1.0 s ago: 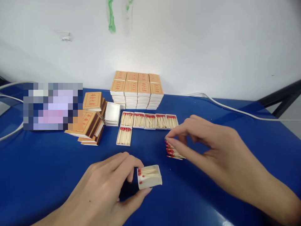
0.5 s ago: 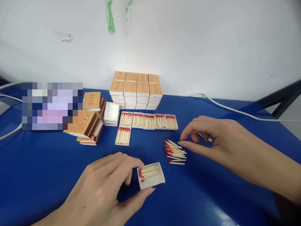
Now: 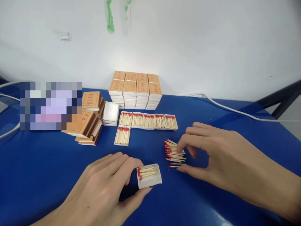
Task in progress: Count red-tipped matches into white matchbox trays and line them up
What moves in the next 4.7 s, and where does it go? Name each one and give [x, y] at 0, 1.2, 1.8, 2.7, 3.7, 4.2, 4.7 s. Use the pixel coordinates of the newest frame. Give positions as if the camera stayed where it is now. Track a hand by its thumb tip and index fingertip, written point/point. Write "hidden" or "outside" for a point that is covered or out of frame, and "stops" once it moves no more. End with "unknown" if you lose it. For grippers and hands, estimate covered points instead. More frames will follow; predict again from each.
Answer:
bunch of red-tipped matches: [176, 159] [147, 179] [148, 176] [146, 175] [145, 177] [146, 176] [147, 171]
left hand: [144, 175]/[143, 172] [147, 179]/[143, 175] [147, 178]/[144, 173] [147, 179]/[139, 186] [142, 186]/[146, 174] [143, 189]/[155, 187] [132, 178]/[153, 176]
right hand: [176, 162]/[183, 157] [160, 173]/[159, 189] [158, 168]/[158, 182] [154, 185]/[156, 184] [156, 182]/[159, 185] [154, 180]/[157, 181] [156, 174]/[157, 174]

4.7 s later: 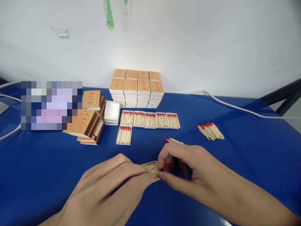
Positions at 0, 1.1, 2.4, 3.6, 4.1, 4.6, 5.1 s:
white matchbox tray: [150, 171] [152, 176] [152, 175] [152, 179] [155, 173] [156, 173] [157, 173]
bunch of red-tipped matches: hidden [176, 147] [174, 153] [151, 173] [154, 171] [155, 172] [156, 173]
left hand: [135, 177]/[156, 175] [145, 176]/[157, 168] [146, 177]/[156, 167] [148, 179]/[153, 168] [138, 176]/[152, 179] [148, 172]/[155, 177] [152, 178]/[153, 174]
right hand: [159, 173]/[160, 173] [173, 145]/[180, 148] [178, 154]/[185, 164] [161, 172]/[156, 180] [161, 168]/[162, 178] [161, 165]/[159, 177] [162, 164]/[159, 175]

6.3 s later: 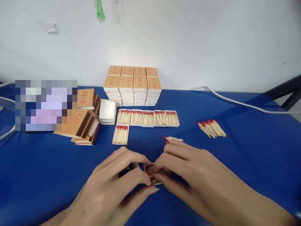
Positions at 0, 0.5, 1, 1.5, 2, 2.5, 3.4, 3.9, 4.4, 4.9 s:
white matchbox tray: [154, 174] [158, 174] [156, 174] [156, 175] [156, 174] [155, 171] [158, 173] [155, 175] [155, 173] [157, 163]
bunch of red-tipped matches: [173, 139] [173, 139] [173, 139] [173, 139] [169, 145] [155, 169] [158, 172] [154, 175] [155, 174] [157, 163]
left hand: [151, 179]/[150, 185] [148, 180]/[155, 180] [147, 179]/[154, 176] [143, 179]/[151, 174] [145, 178]/[151, 172] [144, 174]/[151, 160] [139, 175]/[155, 173] [145, 180]/[159, 163] [143, 178]/[155, 162] [140, 177]/[150, 160]
right hand: [156, 168]/[159, 183] [162, 171]/[165, 175] [161, 170]/[163, 171] [174, 142]/[176, 138] [171, 144]/[174, 150] [164, 162]/[160, 170] [158, 169]/[166, 179] [158, 172]/[166, 183] [159, 179]/[156, 164] [159, 167]/[163, 164]

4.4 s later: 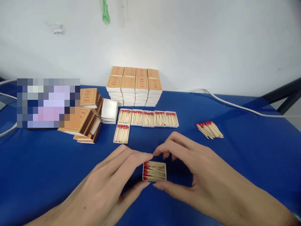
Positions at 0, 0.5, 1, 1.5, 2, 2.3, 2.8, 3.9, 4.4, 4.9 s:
white matchbox tray: [154, 171] [157, 161] [155, 160] [148, 148] [137, 140] [136, 135] [136, 134] hidden [136, 134] [136, 134]
white matchbox tray: [109, 109] [109, 109] [109, 109] [109, 109] [109, 109] [109, 109] [109, 109] [109, 110] [111, 108] [151, 114]
bunch of red-tipped matches: [154, 171] [157, 161] [155, 160] [147, 148] [135, 141] [134, 136] [134, 135] hidden hidden hidden
left hand: [143, 176]/[155, 160] [140, 175]/[150, 158] [137, 170]/[148, 161] [129, 161]/[126, 175] [127, 167]/[119, 189] [117, 159]/[117, 150] [116, 163]/[120, 141] [113, 159]/[113, 138] [117, 159]/[113, 134] [136, 163]/[134, 132]
right hand: [158, 177]/[156, 163] [158, 165]/[162, 163] [157, 179]/[151, 146] [152, 158]/[146, 136] [141, 150]/[141, 131] [140, 145]/[143, 123] [140, 145]/[143, 122] [110, 119]/[109, 118] [113, 109]/[114, 115] [162, 122]/[156, 124]

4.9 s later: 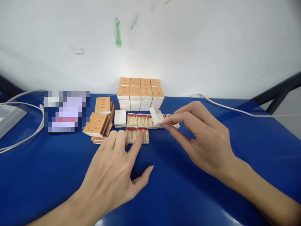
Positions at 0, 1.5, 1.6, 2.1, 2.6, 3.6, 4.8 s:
white matchbox tray: [157, 116] [166, 129] [166, 130] [167, 155] [163, 160] [166, 169] hidden
pair of red-tipped matches: hidden hidden hidden hidden hidden [201, 127] [188, 144]
left hand: [145, 160]/[142, 133] [147, 159]/[148, 130] [147, 157]/[146, 128] [152, 172]/[162, 155] [159, 180]/[167, 165] [153, 180]/[160, 175] unknown
right hand: [167, 123]/[163, 124] [178, 136]/[176, 138] [178, 137]/[177, 139] [171, 162]/[171, 170] [176, 167]/[175, 173] [198, 125]/[202, 128] [189, 140]/[194, 148]

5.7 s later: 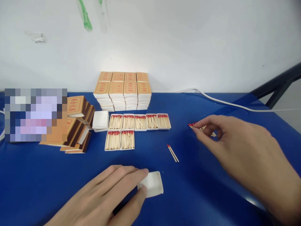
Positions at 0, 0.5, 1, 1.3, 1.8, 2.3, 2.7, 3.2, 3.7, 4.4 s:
pair of red-tipped matches: [194, 129] [190, 131] [177, 150] [177, 152] [180, 150] [177, 148] [175, 152] stops
pair of red-tipped matches: hidden hidden hidden hidden hidden hidden hidden [195, 129] [195, 130] [180, 149]
left hand: [126, 204]/[146, 193] [125, 203]/[146, 193] [126, 197]/[146, 193] [124, 198]/[146, 194] [130, 210]/[145, 195] [136, 217]/[145, 195] [135, 218]/[145, 195] [133, 213]/[146, 192] [128, 210]/[144, 193] [133, 215]/[146, 195]
right hand: [191, 129]/[193, 133] [193, 131]/[197, 138] [176, 146]/[184, 158] [176, 146]/[183, 159] [178, 143]/[184, 153] [174, 142]/[181, 151] [172, 144]/[179, 155] [198, 126]/[203, 132] [196, 128]/[201, 135] [177, 144]/[180, 150]

